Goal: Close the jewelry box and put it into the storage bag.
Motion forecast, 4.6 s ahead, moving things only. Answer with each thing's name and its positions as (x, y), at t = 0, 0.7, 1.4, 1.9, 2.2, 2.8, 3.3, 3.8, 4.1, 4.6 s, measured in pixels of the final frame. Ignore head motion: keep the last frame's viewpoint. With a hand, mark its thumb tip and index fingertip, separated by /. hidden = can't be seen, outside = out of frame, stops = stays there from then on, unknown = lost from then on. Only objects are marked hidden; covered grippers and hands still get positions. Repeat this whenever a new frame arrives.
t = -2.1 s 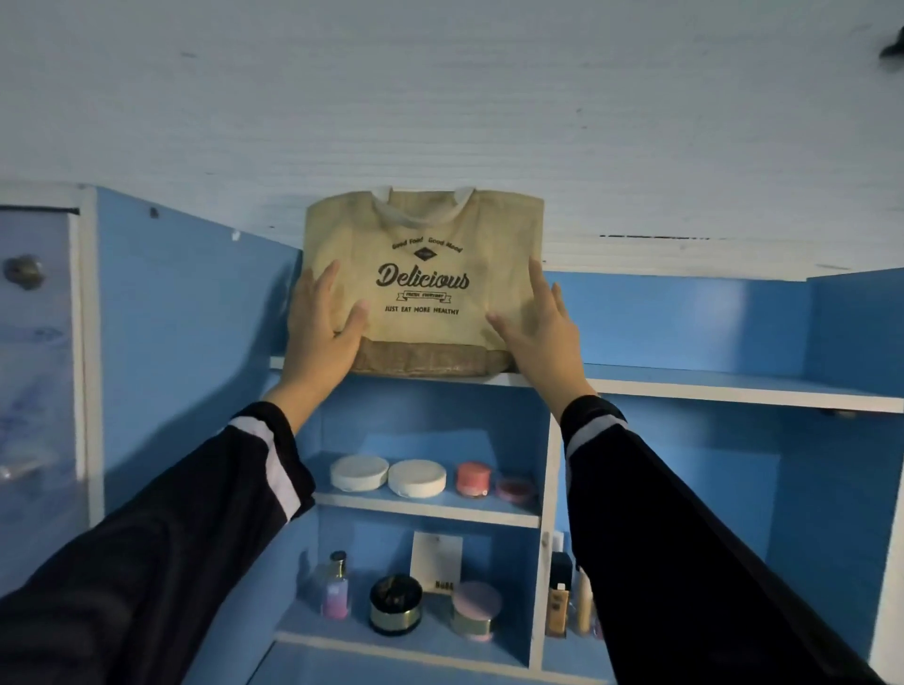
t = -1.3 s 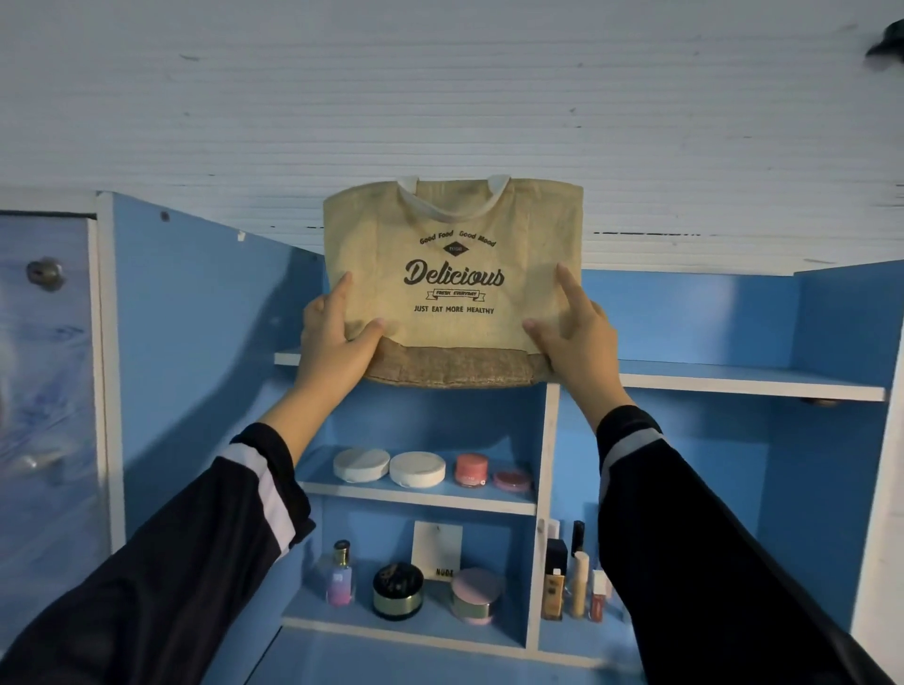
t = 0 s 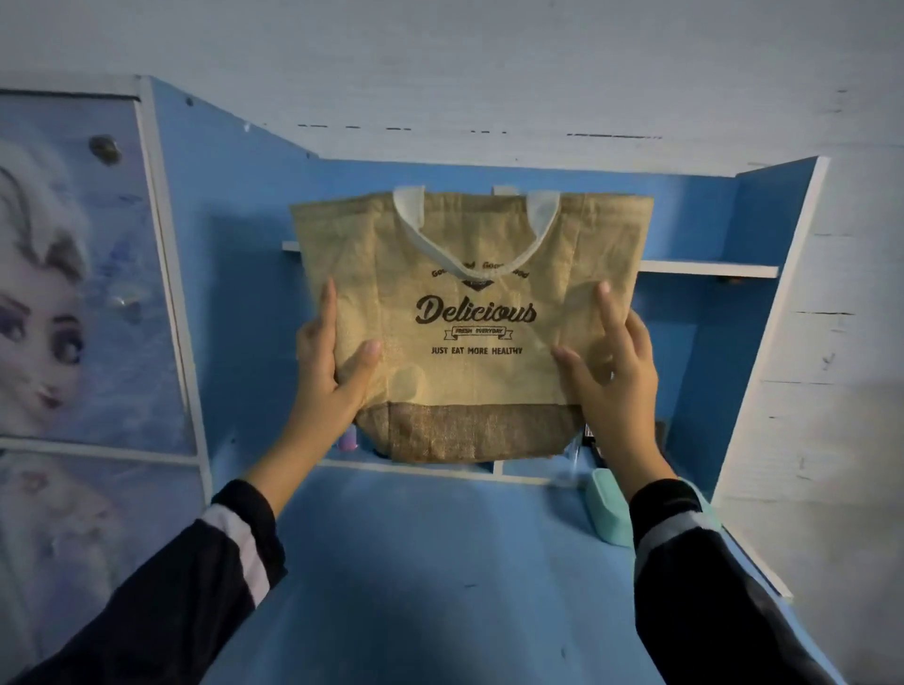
beige zippered tote bag: (472, 325) (462, 502) (466, 505) (470, 463) (472, 491) (455, 480) (455, 485) (464, 487) (467, 488) (471, 492)
left hand: (379, 344)/(330, 279) (388, 515)/(351, 454) (369, 400)/(348, 370) (351, 364)/(356, 351) (362, 397)/(361, 377) (367, 489)/(339, 437) (371, 504)/(344, 452) (382, 513)/(352, 457) stops
right hand: (559, 348)/(606, 284) (533, 523)/(565, 463) (555, 422)/(581, 383) (578, 386)/(588, 358) (583, 410)/(589, 394) (566, 490)/(581, 441) (558, 495)/(577, 447) (478, 497)/(479, 467) (424, 500)/(418, 475) (404, 493)/(403, 483)

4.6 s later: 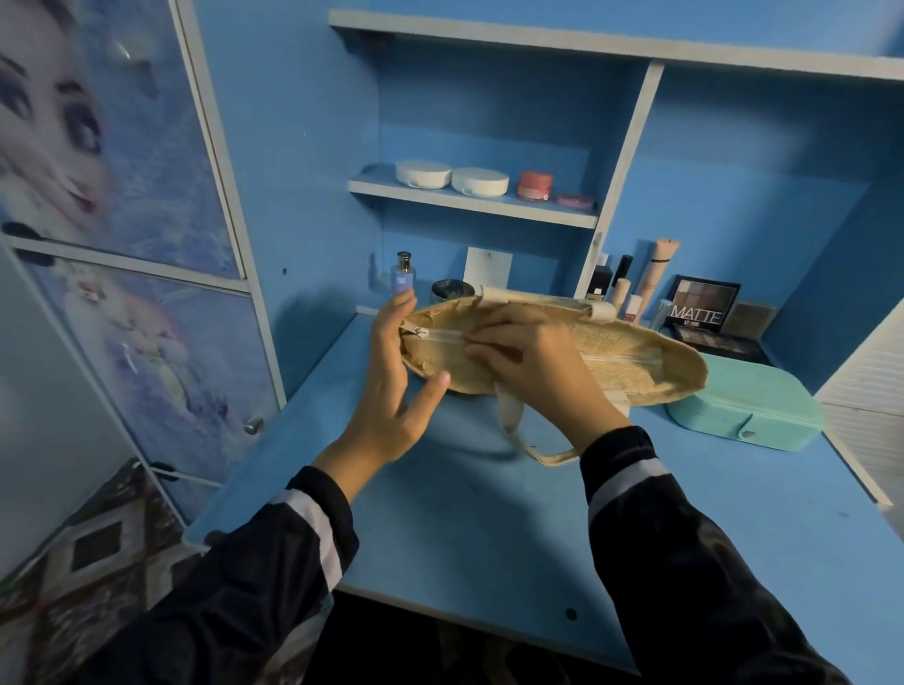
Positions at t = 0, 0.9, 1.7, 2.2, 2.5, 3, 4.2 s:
beige zippered tote bag: (551, 352) (551, 350) (550, 350) (549, 351) (559, 360) (602, 368) (603, 365)
left hand: (446, 364)/(414, 298) (440, 365)/(410, 295) (426, 353)/(412, 295) (423, 348)/(408, 296) (419, 354)/(418, 301) (459, 333)/(469, 293) (450, 319)/(481, 304)
right hand: (472, 344)/(472, 334) (434, 333)/(426, 319) (439, 335)/(421, 318) (444, 341)/(423, 326) (474, 347)/(449, 335) (508, 342)/(486, 333) (496, 353)/(482, 333)

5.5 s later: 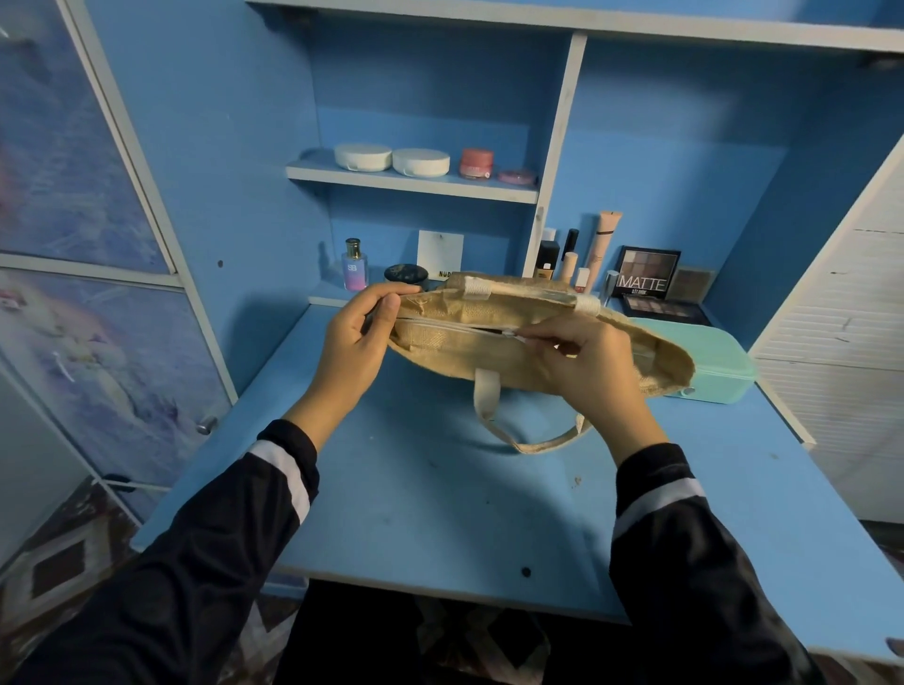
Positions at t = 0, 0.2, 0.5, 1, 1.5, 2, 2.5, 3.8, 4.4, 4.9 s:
left hand: (394, 297)/(413, 293) (396, 293)/(417, 288) (426, 294)/(441, 280) (474, 344)/(460, 275) (473, 360)/(461, 274) (476, 362)/(460, 270) (477, 367)/(462, 272) (429, 295)/(460, 264) (410, 310)/(460, 258) (391, 304)/(435, 242)
right hand: (540, 342)/(523, 330) (567, 344)/(557, 330) (560, 330)/(550, 319) (579, 337)/(567, 326) (643, 361)/(633, 346) (683, 350)/(659, 339) (677, 363)/(664, 349) (511, 379)/(509, 340) (484, 347)/(483, 336) (451, 374)/(452, 350)

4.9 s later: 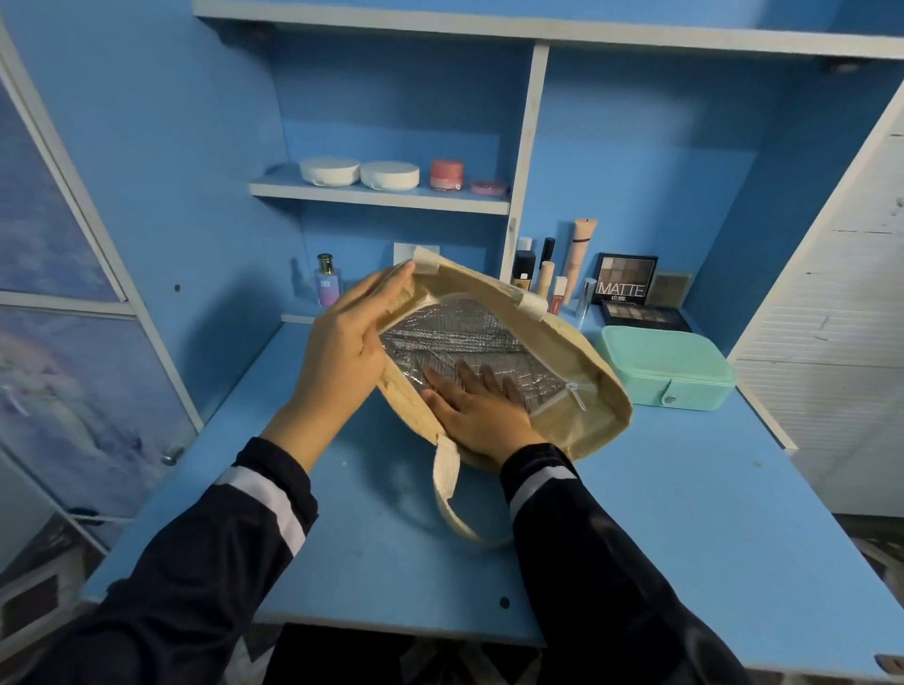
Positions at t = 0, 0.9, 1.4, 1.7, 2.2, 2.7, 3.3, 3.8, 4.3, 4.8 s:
beige zippered tote bag: (497, 362) (495, 366) (498, 362) (499, 362) (501, 364) (494, 365) (508, 375) (529, 376) stops
mint green jewelry box: (667, 367) (667, 367) (667, 367) (667, 367) (667, 367) (667, 367) (667, 367) (667, 367) (683, 372) (690, 373)
left hand: (359, 323)/(400, 259) (411, 301)/(438, 274) (451, 319)/(454, 258) (439, 312)/(452, 265) (414, 280)/(450, 256) (417, 300)/(443, 273) (440, 315)/(463, 286) (462, 318)/(484, 285) (468, 322)/(487, 287) (469, 323)/(492, 285)
right hand: (426, 392)/(428, 366) (421, 387)/(422, 356) (425, 399)/(424, 368) (444, 365)/(455, 341) (443, 390)/(460, 358) (431, 392)/(437, 356) (539, 411)/(543, 379) (683, 395)/(713, 362) (663, 401)/(693, 373) (671, 400)/(704, 363)

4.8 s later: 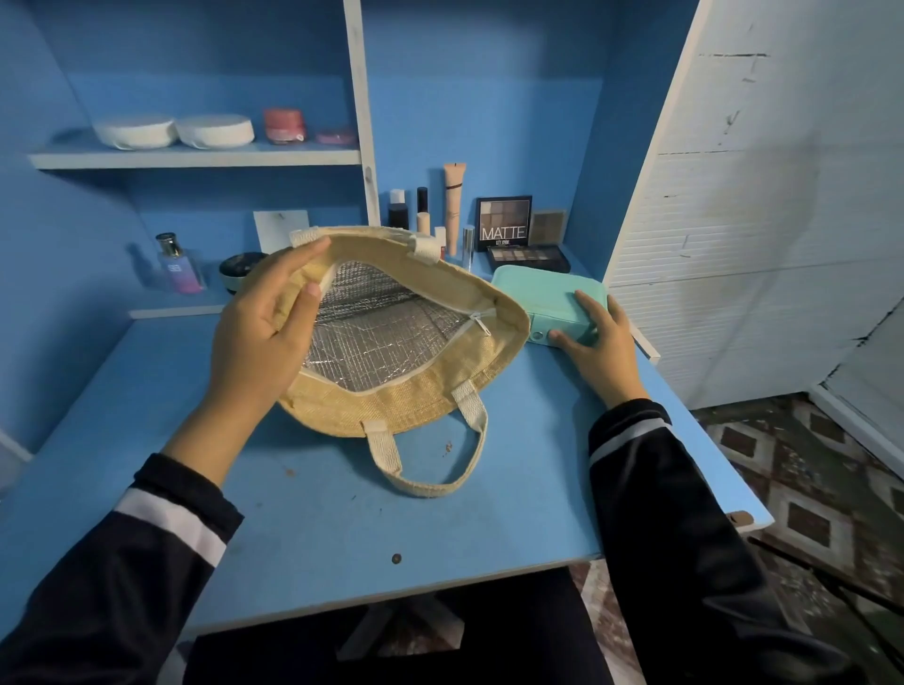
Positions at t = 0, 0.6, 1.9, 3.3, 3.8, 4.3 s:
mint green jewelry box: (554, 304) (554, 310) (566, 311) (558, 321) (517, 353) (462, 376)
left hand: (316, 286)/(329, 240) (317, 289)/(329, 240) (313, 289)/(328, 242) (314, 277)/(337, 236) (316, 270)/(333, 228) (314, 290)/(341, 255)
right hand: (550, 332)/(576, 293) (551, 346)/(579, 291) (558, 329)/(607, 297) (558, 373)/(616, 301) (523, 413)/(577, 331) (460, 424)/(505, 350)

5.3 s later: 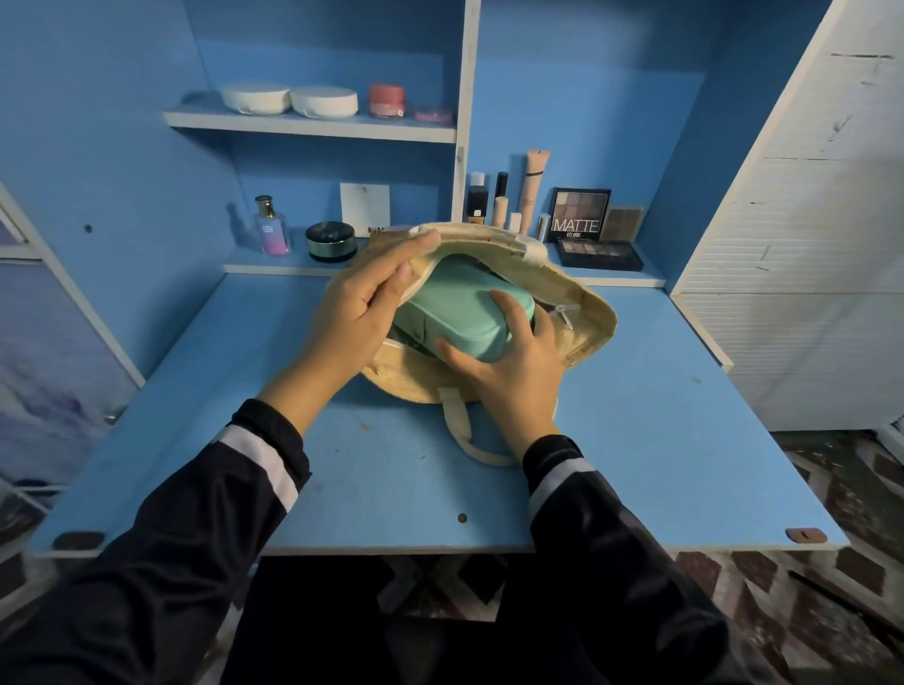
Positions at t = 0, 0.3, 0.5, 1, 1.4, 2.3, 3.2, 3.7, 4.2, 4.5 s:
beige zippered tote bag: (477, 314) (477, 309) (474, 302) (468, 297) (463, 303) (463, 301) (463, 307) stops
mint green jewelry box: (460, 309) (452, 306) (449, 301) (430, 298) (432, 309) (439, 298) stops
left hand: (407, 265)/(431, 234) (396, 256)/(420, 224) (388, 242)/(414, 211) (370, 218)/(400, 190) (369, 226)/(397, 200) (369, 236)/(397, 214) (372, 250)/(399, 228) (375, 249)/(404, 228) stops
right hand: (441, 339)/(491, 289) (428, 336)/(484, 291) (428, 335)/(480, 292) (431, 338)/(462, 279) (438, 355)/(462, 293) (487, 322)/(481, 294) (500, 309)/(499, 296) (495, 315)/(493, 297) (478, 295)/(487, 286) (493, 286)/(490, 281)

